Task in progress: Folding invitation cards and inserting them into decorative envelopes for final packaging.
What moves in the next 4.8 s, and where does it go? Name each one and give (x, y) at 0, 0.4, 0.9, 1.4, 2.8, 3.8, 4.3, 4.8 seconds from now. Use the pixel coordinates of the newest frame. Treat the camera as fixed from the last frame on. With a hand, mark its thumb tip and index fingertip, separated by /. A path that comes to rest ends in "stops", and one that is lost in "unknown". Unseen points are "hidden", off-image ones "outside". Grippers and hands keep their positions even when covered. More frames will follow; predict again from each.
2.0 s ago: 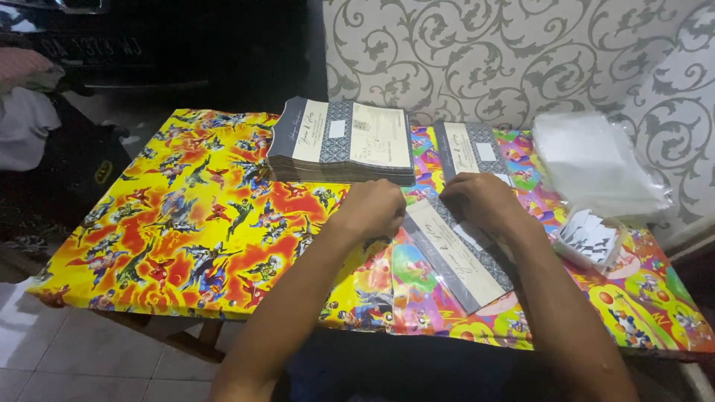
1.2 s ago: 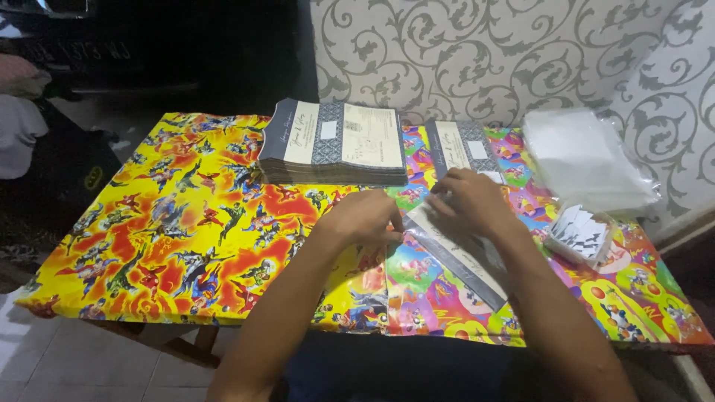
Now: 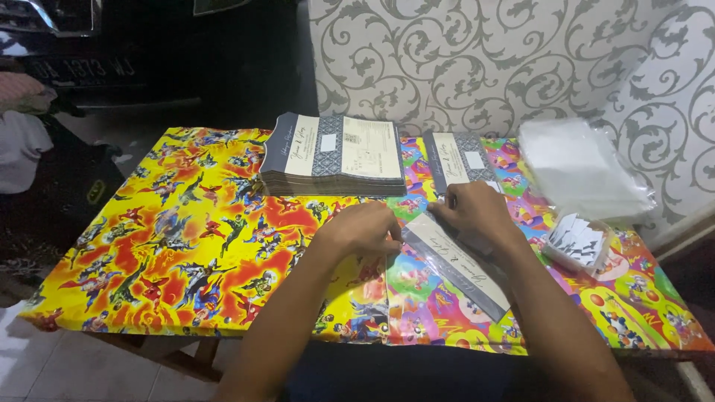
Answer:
right hand: (430, 208)/(450, 213) (405, 233)/(424, 232) (435, 204)/(450, 209) (418, 227)/(432, 227) (426, 214)/(443, 217) (438, 204)/(458, 209) (411, 231)/(428, 229) (435, 207)/(457, 211)

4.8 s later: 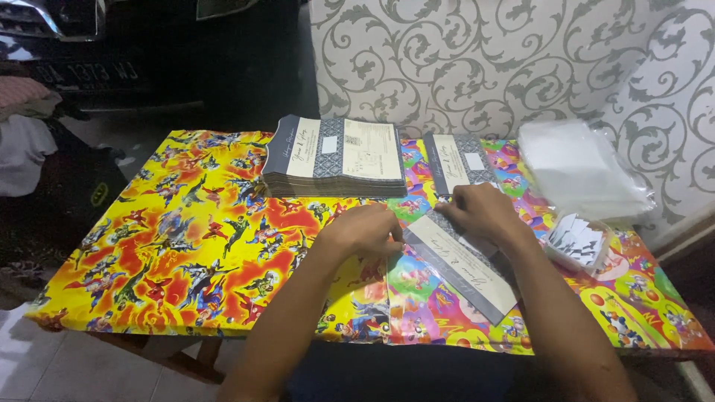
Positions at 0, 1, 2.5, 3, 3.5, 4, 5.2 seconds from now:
folded navy and cream invitation in clear sleeve: (465, 258) (454, 172) (416, 168) (437, 205) (409, 167) (449, 148) (432, 187)
left hand: (403, 245)/(402, 243) (430, 205)/(395, 149) (397, 180)/(389, 154) (412, 175)/(408, 171) (379, 152)/(376, 148) (385, 156)/(383, 146) (363, 143)/(369, 140)
right hand: (436, 208)/(458, 212) (505, 139)/(495, 145) (440, 192)/(445, 166) (470, 163)/(474, 147) (443, 180)/(440, 176) (486, 155)/(513, 130) (482, 209)/(468, 197)

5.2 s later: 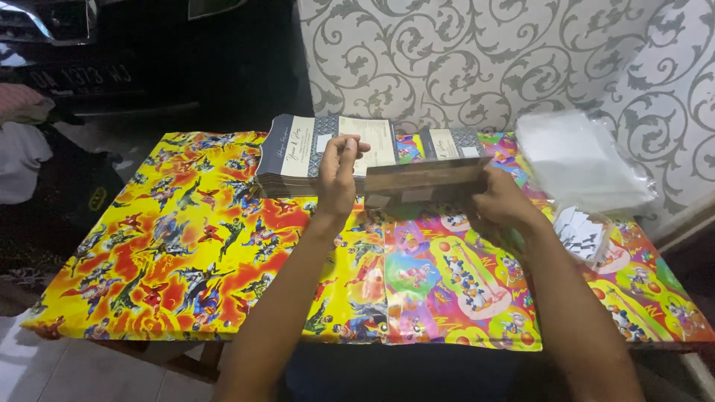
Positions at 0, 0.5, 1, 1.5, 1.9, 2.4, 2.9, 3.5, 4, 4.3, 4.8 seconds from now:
folded navy and cream invitation in clear sleeve: (427, 183) (433, 166) (435, 173) (418, 120) (419, 127) (457, 132) (451, 160) (450, 158) (435, 163) stops
left hand: (352, 142)/(359, 139) (366, 147)/(368, 142) (388, 169)/(379, 148) (377, 168)/(367, 159) (388, 175)/(377, 165) (363, 160)/(350, 147) (374, 164)/(362, 150) (372, 163)/(363, 152) (370, 171)/(365, 155) (362, 192)/(365, 168) (349, 178)/(361, 167)
right hand: (478, 204)/(463, 192) (487, 183)/(472, 154) (481, 181)/(467, 154) (441, 184)/(441, 162) (432, 186)/(440, 168) (483, 166)/(495, 144) (471, 181)/(488, 156) (466, 182)/(482, 164) (456, 187)/(462, 175) (455, 188)/(461, 174) (439, 181)/(446, 160)

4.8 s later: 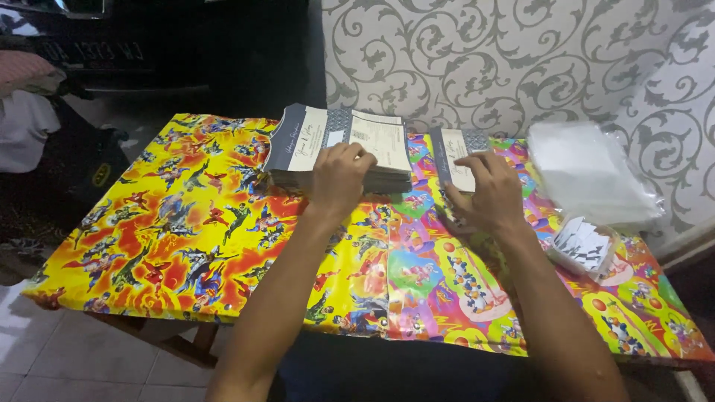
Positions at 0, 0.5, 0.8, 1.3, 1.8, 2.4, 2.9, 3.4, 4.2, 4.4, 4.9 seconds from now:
navy and cream invitation card with scalloped flap: (341, 138) (363, 142) (397, 128) (428, 100) (402, 123) (414, 152) (421, 129) (412, 162) (418, 210) (420, 216) (420, 217)
left hand: (359, 173)/(371, 163) (384, 170)/(399, 158) (371, 152)/(351, 96) (378, 153)/(350, 99) (360, 147)/(325, 113) (367, 157)/(354, 116) (363, 132)/(371, 122) (380, 159)/(363, 135) (382, 210)/(378, 187) (395, 233)/(385, 195) (394, 237)/(385, 193)
right hand: (449, 183)/(458, 162) (441, 179)/(430, 171) (480, 153)/(470, 148) (509, 147)/(505, 138) (481, 159)/(494, 134) (473, 185)/(467, 154) (474, 169)/(475, 159) (468, 191)/(478, 153) (458, 238)/(466, 219) (456, 241)/(465, 224) (420, 256)/(439, 247)

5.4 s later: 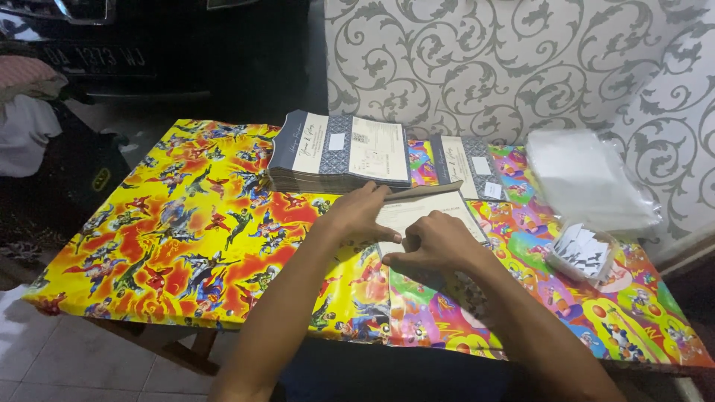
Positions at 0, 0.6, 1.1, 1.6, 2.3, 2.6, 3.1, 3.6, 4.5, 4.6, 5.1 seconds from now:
right hand: (386, 259)/(411, 256) (384, 259)/(413, 252) (473, 251)/(485, 239) (497, 245)/(511, 244) (445, 255)/(464, 255) (395, 255)/(423, 260) (382, 255)/(421, 266) (455, 252)/(480, 254) (455, 253)/(469, 252) (440, 257)/(457, 260) (399, 253)/(433, 255)

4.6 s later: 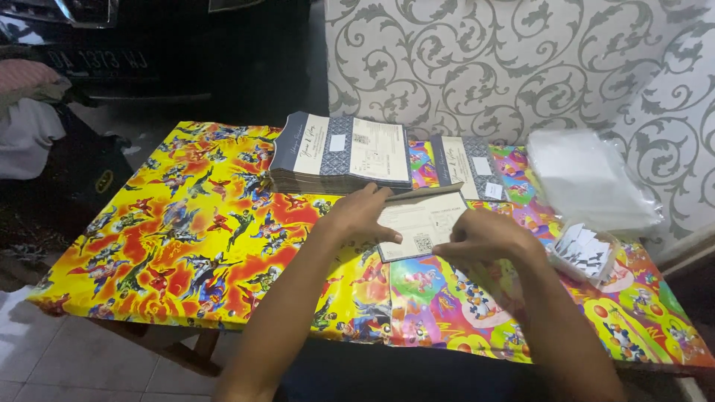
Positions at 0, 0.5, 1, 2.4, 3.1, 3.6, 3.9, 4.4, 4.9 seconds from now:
right hand: (440, 257)/(458, 260) (400, 254)/(434, 256) (402, 253)/(429, 258) (438, 259)/(455, 254) (384, 257)/(415, 259) (384, 259)/(415, 258) (451, 253)/(465, 245) (488, 243)/(505, 240) (494, 244)/(505, 242)

